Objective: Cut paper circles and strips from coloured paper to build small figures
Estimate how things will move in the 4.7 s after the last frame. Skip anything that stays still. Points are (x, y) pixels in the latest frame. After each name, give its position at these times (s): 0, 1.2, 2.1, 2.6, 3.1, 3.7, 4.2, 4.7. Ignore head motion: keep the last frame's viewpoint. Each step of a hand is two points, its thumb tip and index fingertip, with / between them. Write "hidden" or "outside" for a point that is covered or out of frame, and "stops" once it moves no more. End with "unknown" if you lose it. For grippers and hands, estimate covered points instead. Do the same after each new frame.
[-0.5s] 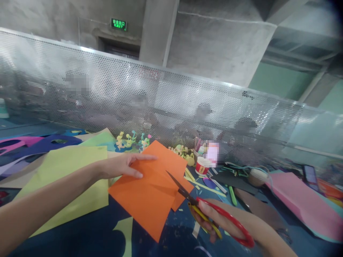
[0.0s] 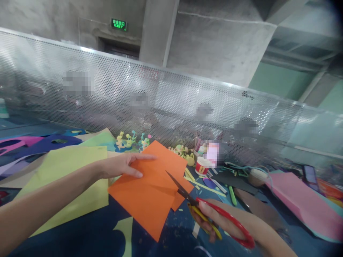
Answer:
red and yellow scissors: (199, 207) (196, 206) (193, 206) (182, 216) (180, 216) (178, 216) (174, 217) (170, 227)
large orange paper sheet: (149, 188) (146, 188) (144, 190) (143, 199) (144, 204) (143, 203) (144, 203) (139, 220)
left hand: (143, 176)/(156, 158) (141, 174)/(155, 157) (137, 176)/(154, 158) (136, 184)/(155, 160) (137, 191)/(159, 165) (135, 189)/(158, 163) (135, 184)/(156, 161) (135, 205)/(162, 174)
right hand: (198, 202)/(203, 230) (194, 195)/(205, 222) (194, 204)/(206, 226) (188, 212)/(182, 239) unknown

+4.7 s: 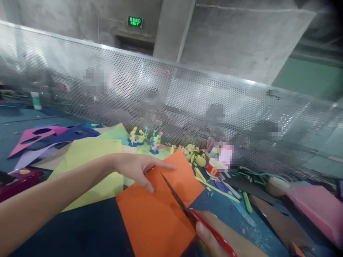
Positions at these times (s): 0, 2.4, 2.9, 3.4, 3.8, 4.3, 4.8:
red and yellow scissors: (197, 221) (192, 216) (219, 202) (226, 205) stops
large orange paper sheet: (156, 211) (146, 219) (127, 189) (126, 228) (131, 234) (136, 233) (138, 235)
orange paper rectangle: hidden (178, 184) (158, 168) (186, 228) (183, 237) (187, 238) (192, 243)
notched orange paper piece: (198, 191) (198, 191) (198, 191) (163, 173) (144, 163) stops
left hand: (153, 196)/(178, 170) (150, 203)/(176, 168) (138, 169)/(154, 156) (142, 230)/(184, 211) (142, 255)/(186, 238) (147, 248)/(184, 234) (150, 249)/(186, 233)
right hand: (195, 222)/(182, 222) (182, 221)/(193, 235) (207, 199)/(215, 204) unknown

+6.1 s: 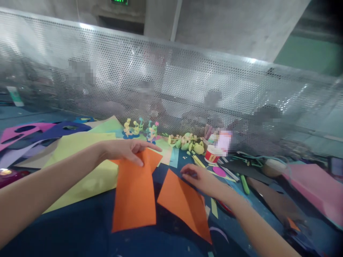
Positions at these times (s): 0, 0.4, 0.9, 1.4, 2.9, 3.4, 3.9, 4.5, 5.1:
large orange paper sheet: (135, 193) (169, 169) (168, 164) (172, 157) (156, 155) stops
left hand: (144, 165)/(160, 149) (162, 153)/(161, 155) (157, 153)/(157, 153) (162, 160)/(161, 159) (167, 169)/(167, 165) (168, 173)/(169, 170) (168, 173)/(168, 173) (169, 174)/(167, 174) (170, 176)/(168, 175)
right hand: (185, 176)/(181, 175) (188, 162)/(181, 154) (185, 165)/(182, 166) (191, 163)/(187, 164) (176, 172)/(172, 172) (174, 173)/(171, 176) (173, 174)/(168, 176) (173, 175)/(169, 178) (172, 176)/(172, 183)

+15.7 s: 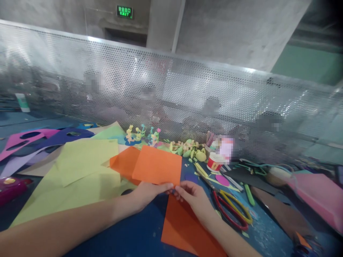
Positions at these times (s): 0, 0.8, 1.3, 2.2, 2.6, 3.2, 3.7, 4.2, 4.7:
left hand: (173, 184)/(173, 184) (173, 184)/(174, 184) (172, 183)/(173, 182) (175, 187)/(175, 187) (177, 195)/(178, 184) (176, 190)/(178, 185) stops
right hand: (176, 186)/(176, 192) (181, 182)/(179, 192) (177, 185)/(180, 193) (178, 186)/(179, 193) (177, 186)/(184, 196) (177, 186)/(177, 194) stops

